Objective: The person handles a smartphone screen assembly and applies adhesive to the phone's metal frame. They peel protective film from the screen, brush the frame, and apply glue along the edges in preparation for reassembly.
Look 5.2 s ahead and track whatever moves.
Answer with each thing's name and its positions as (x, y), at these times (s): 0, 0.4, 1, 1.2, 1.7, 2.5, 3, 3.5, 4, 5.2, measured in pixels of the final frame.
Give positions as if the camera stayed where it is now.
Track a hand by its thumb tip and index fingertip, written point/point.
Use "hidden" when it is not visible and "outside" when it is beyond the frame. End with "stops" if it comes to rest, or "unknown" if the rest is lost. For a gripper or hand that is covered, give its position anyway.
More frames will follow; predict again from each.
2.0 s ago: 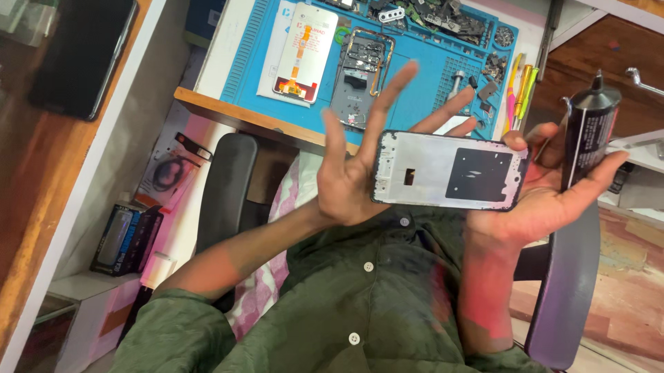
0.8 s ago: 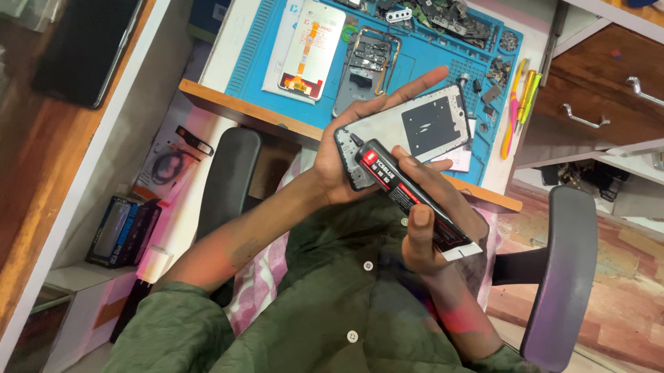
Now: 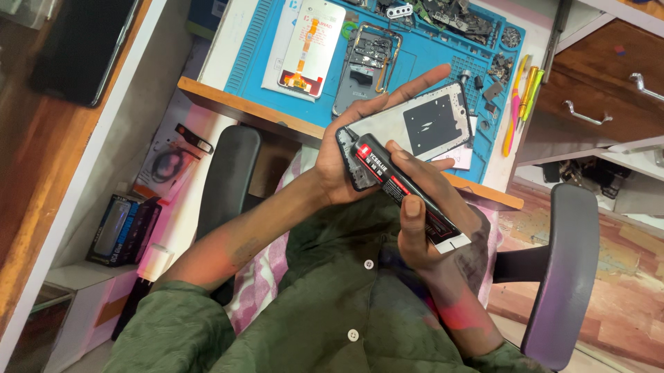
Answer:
black and red glue tube: (408, 192) (410, 190) (407, 192) (411, 191) (416, 190) (424, 188) (424, 188) (421, 188) (425, 186) (434, 183)
right hand: (408, 194)/(402, 153) (412, 192)/(405, 152) (412, 195)/(402, 156) (414, 192)/(405, 153) (420, 190)/(410, 151) (427, 189)/(419, 151) (429, 188)/(419, 150) (426, 188)/(416, 155) (431, 186)/(422, 152) (442, 182)/(433, 145)

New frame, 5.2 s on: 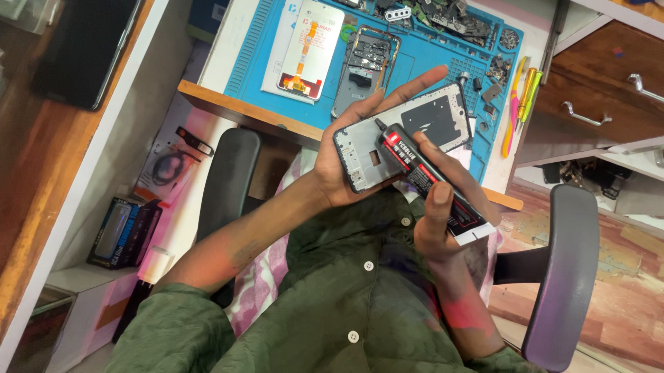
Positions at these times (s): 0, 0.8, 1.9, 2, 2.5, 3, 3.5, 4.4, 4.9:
black and red glue tube: (434, 183) (444, 179) (447, 177) (452, 175) (452, 175) (453, 176) (457, 173) (465, 170) (463, 170)
right hand: (442, 183)/(433, 145) (451, 181)/(442, 142) (456, 177)/(444, 140) (460, 176)/(449, 138) (461, 176)/(450, 137) (462, 176)/(452, 137) (467, 175)/(456, 136) (478, 172)/(467, 132) (479, 171)/(466, 133)

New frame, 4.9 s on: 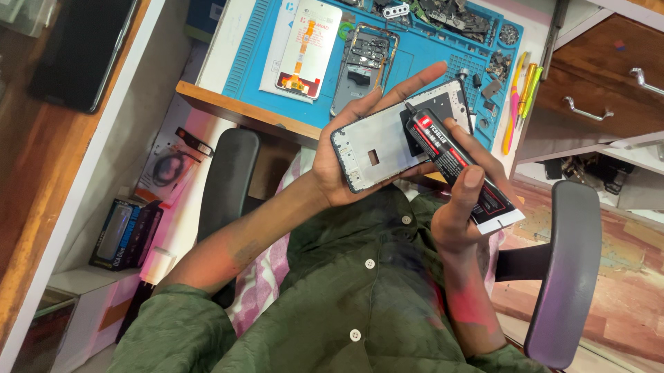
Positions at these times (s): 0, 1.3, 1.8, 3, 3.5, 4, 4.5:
black and red glue tube: (463, 170) (474, 168) (477, 169) (480, 167) (485, 165) (546, 174) (561, 180)
left hand: (373, 85)/(429, 79) (374, 86)/(434, 76) (375, 88)/(434, 78) (377, 87)/(437, 75) (378, 88)/(438, 77) (381, 100)/(445, 77) (374, 83)/(450, 85)
right hand: (479, 171)/(465, 134) (489, 167)/(475, 130) (492, 167)/(476, 131) (496, 164)/(485, 126) (500, 163)/(487, 126) (588, 196)/(569, 141) (622, 204)/(586, 147)

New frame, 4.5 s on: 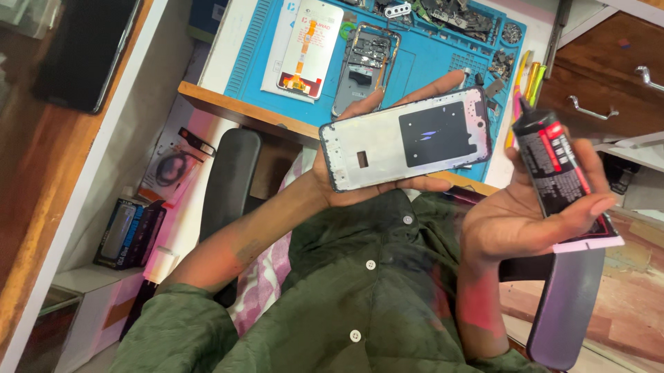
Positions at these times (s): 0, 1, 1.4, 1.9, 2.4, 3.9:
silver phone frame with black patch: (405, 139) (385, 146) stops
black and red glue tube: (561, 179) (473, 185) (466, 184) (466, 182) (473, 181) (485, 178)
right hand: (623, 203)/(587, 146) (483, 196)/(478, 148) (478, 193)/(472, 144) (479, 189)/(472, 141) (485, 187)/(478, 139) (502, 183)/(489, 139)

